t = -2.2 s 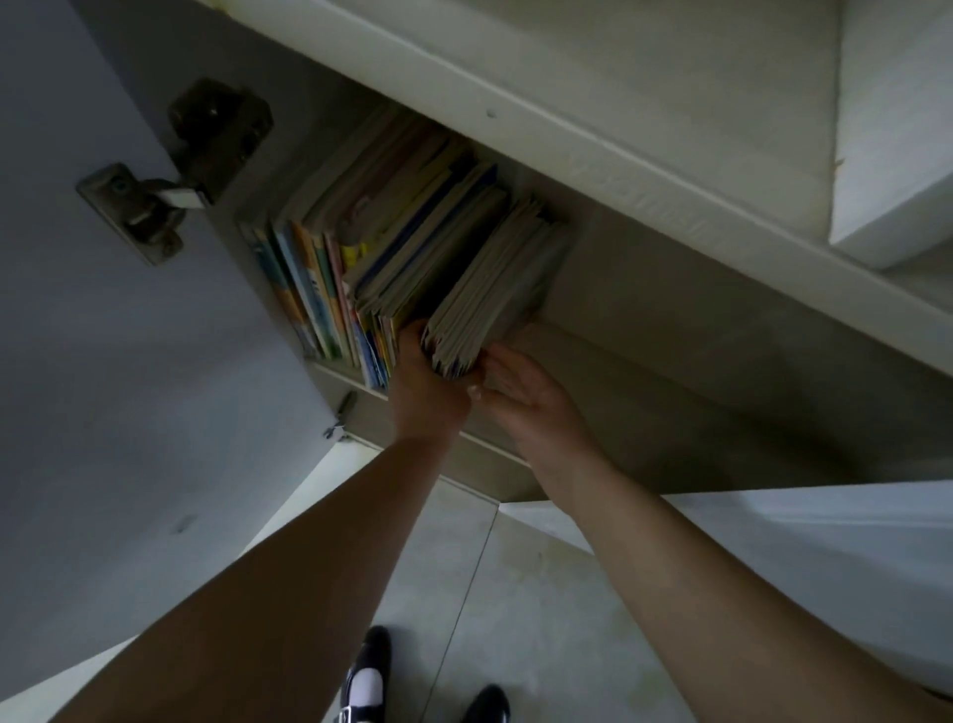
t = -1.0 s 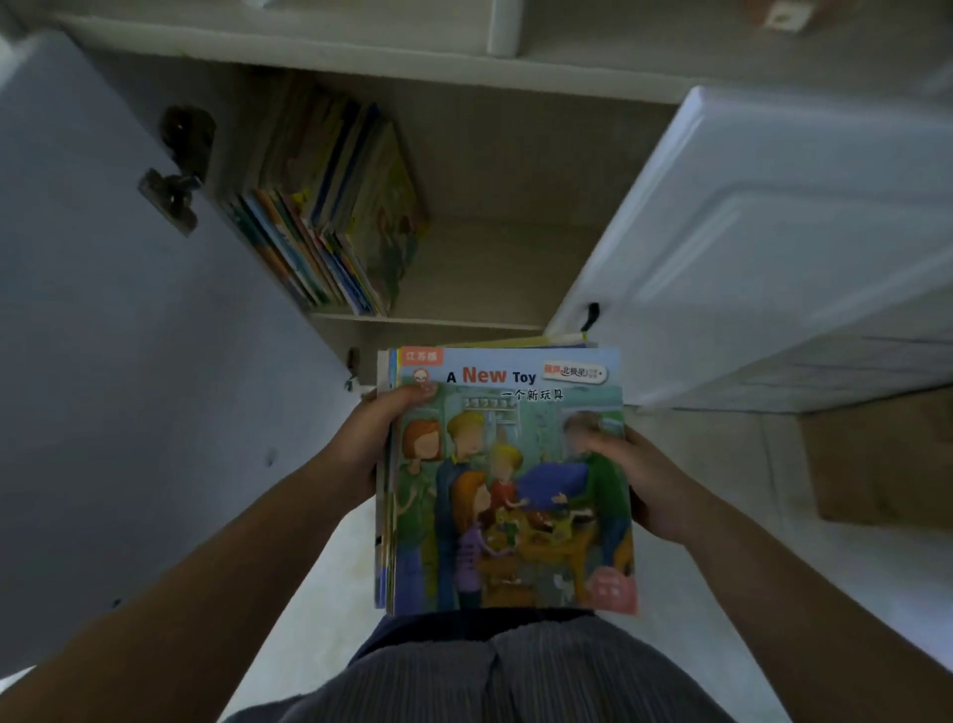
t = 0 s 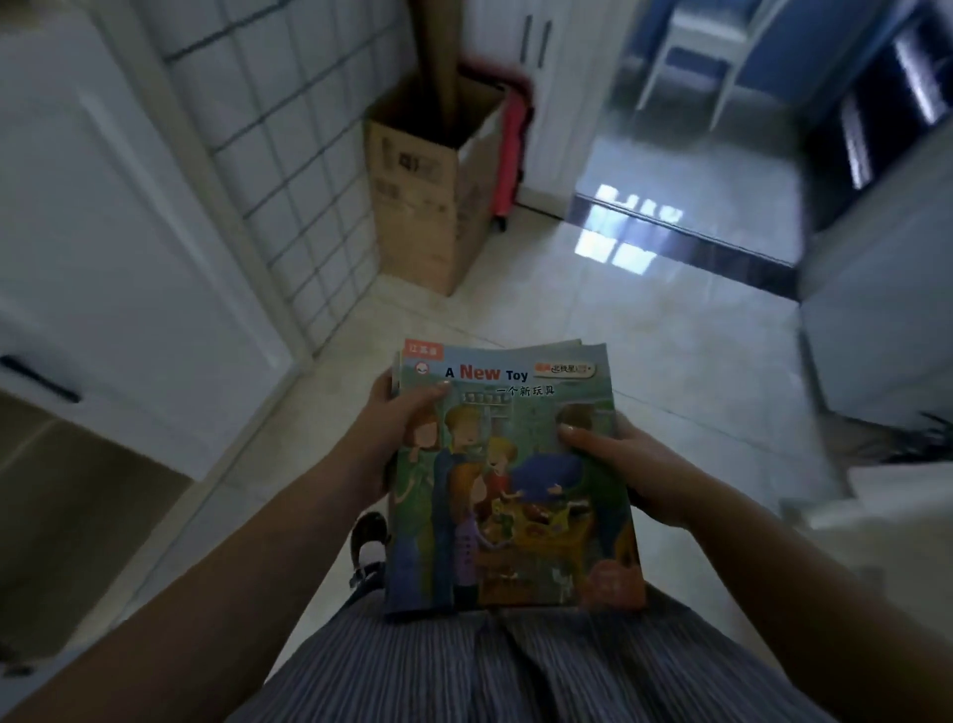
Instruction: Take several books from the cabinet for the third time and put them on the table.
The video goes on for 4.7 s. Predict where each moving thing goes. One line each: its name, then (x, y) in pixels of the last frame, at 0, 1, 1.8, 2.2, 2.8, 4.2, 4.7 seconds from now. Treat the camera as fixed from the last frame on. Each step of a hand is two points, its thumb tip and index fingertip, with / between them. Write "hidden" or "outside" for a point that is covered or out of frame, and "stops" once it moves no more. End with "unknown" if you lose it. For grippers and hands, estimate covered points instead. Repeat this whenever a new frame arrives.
stack of books with "A New Toy" cover: (512, 477) outside outside outside hidden hidden hidden
left hand: (447, 385)/(428, 374) outside outside outside outside outside outside
right hand: (556, 427)/(557, 406) outside outside outside unknown

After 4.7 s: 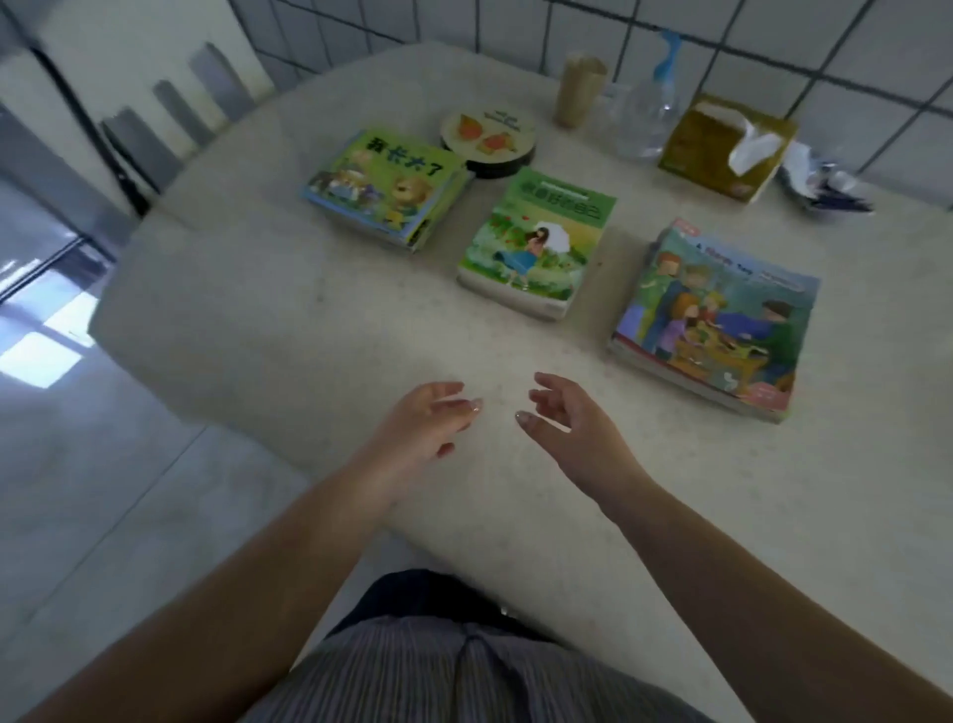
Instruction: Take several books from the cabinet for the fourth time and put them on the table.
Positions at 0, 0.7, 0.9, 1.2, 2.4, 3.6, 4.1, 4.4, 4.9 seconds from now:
left hand: (477, 400)/(467, 383) outside outside unknown
right hand: (515, 415)/(531, 374) outside outside unknown

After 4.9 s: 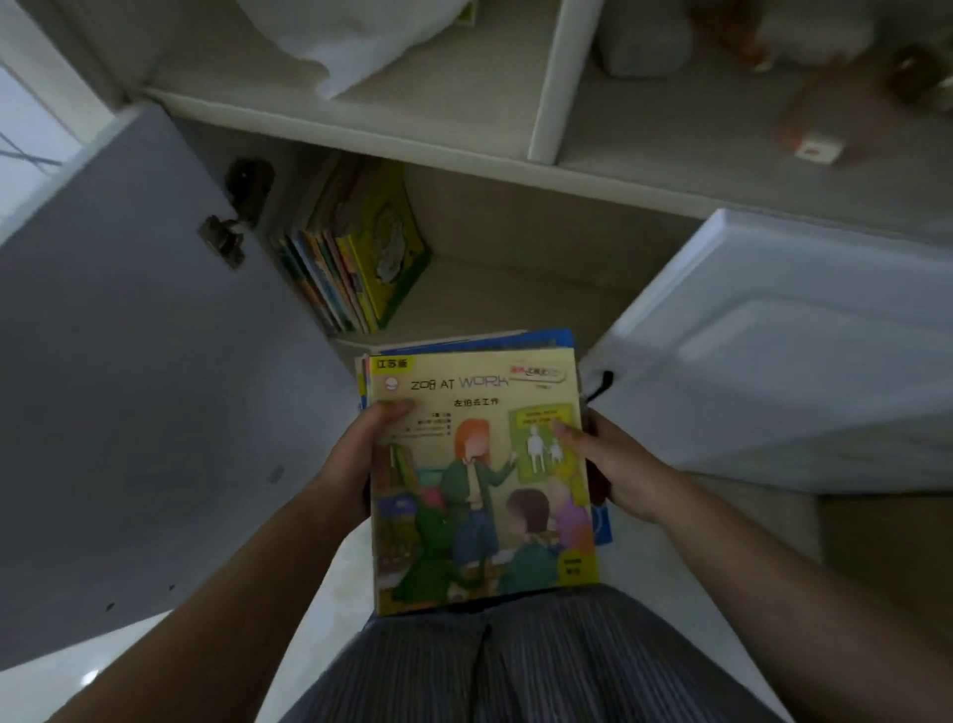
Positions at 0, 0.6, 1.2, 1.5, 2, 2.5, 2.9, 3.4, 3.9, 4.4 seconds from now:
stack of books with "Zob at Work" cover: (481, 471) (587, 687) outside hidden hidden hidden hidden hidden hidden hidden
left hand: (411, 405)/(434, 401) (556, 515)/(570, 515) outside outside unknown
right hand: (545, 424)/(532, 406) (649, 659)/(655, 637) outside unknown

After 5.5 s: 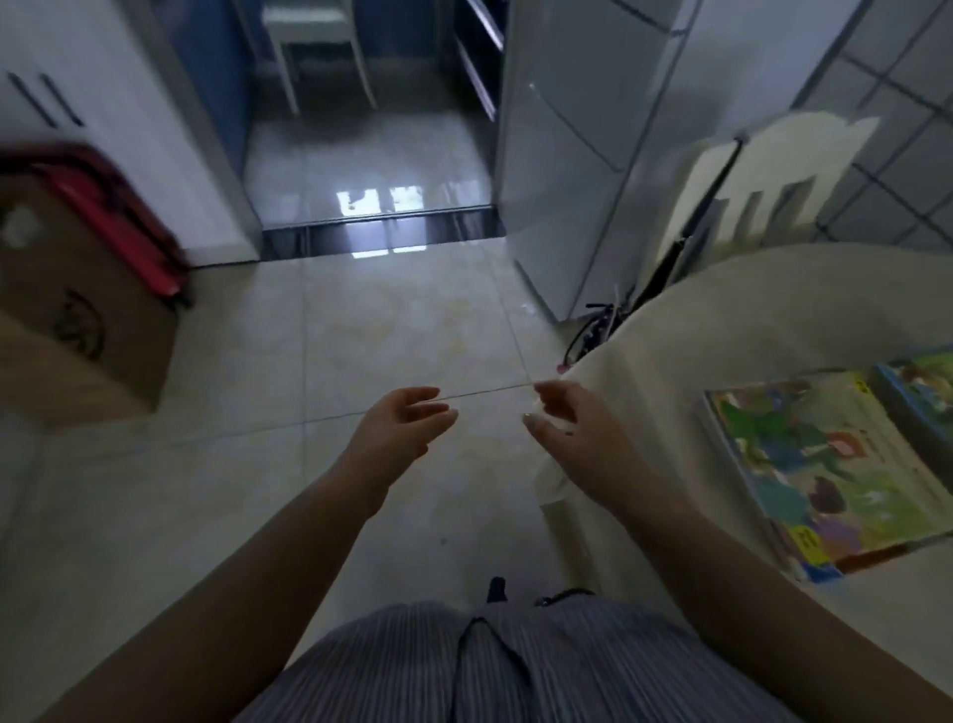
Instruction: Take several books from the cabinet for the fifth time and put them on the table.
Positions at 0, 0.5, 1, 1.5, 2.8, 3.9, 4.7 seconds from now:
left hand: (454, 412)/(442, 390) outside outside unknown
right hand: (523, 414)/(532, 382) outside/(1, 577) outside outside unknown

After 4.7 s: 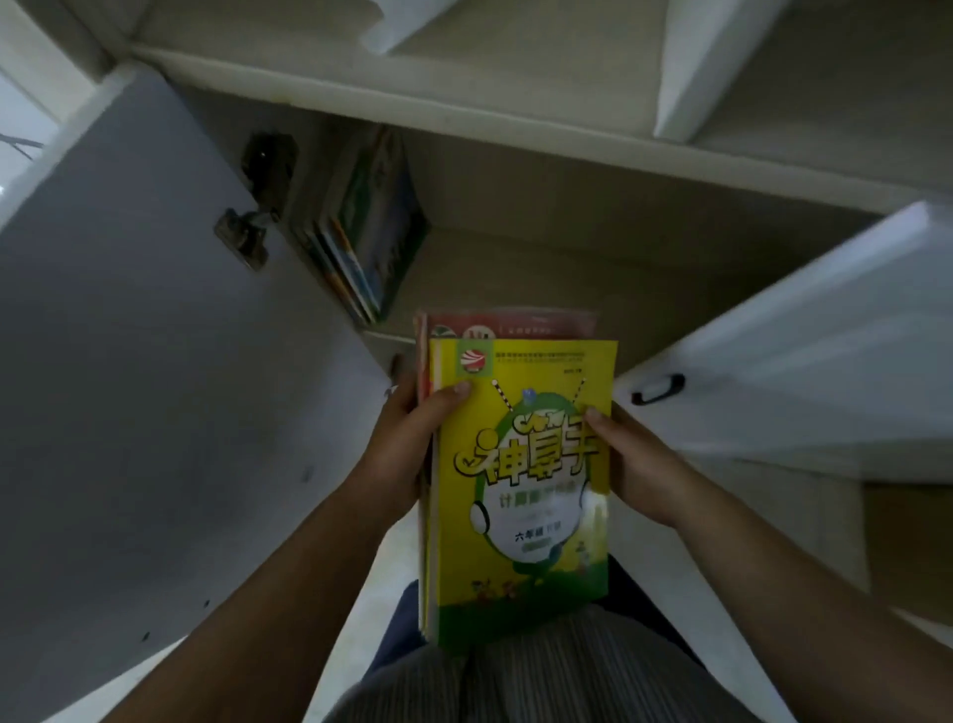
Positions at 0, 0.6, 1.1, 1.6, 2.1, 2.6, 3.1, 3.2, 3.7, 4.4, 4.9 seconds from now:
stack of books with bright yellow cover: (518, 477) (673, 621) outside outside outside outside hidden hidden hidden hidden hidden
left hand: (468, 390)/(467, 363) (703, 505)/(687, 486) outside outside unknown
right hand: (574, 405)/(562, 391) (798, 638)/(755, 592) outside outside unknown

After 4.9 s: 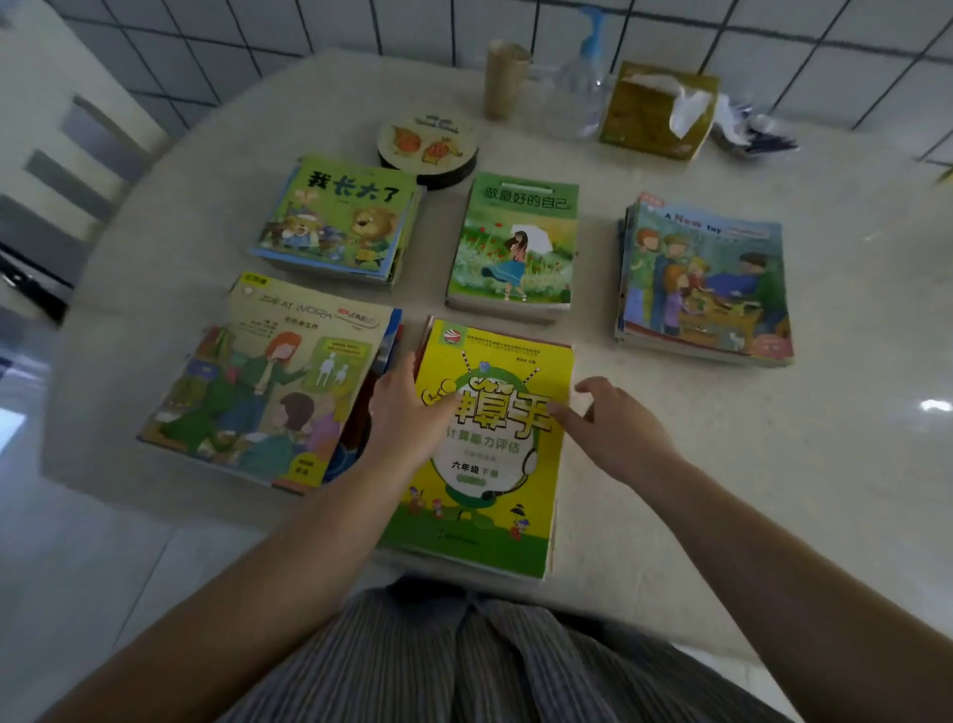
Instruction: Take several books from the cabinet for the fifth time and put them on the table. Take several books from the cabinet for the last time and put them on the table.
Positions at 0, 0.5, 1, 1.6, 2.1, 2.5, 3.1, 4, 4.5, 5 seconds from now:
left hand: (463, 385)/(418, 345) (335, 543)/(332, 527) outside unknown
right hand: (551, 400)/(576, 388) (427, 480)/(421, 471) outside unknown

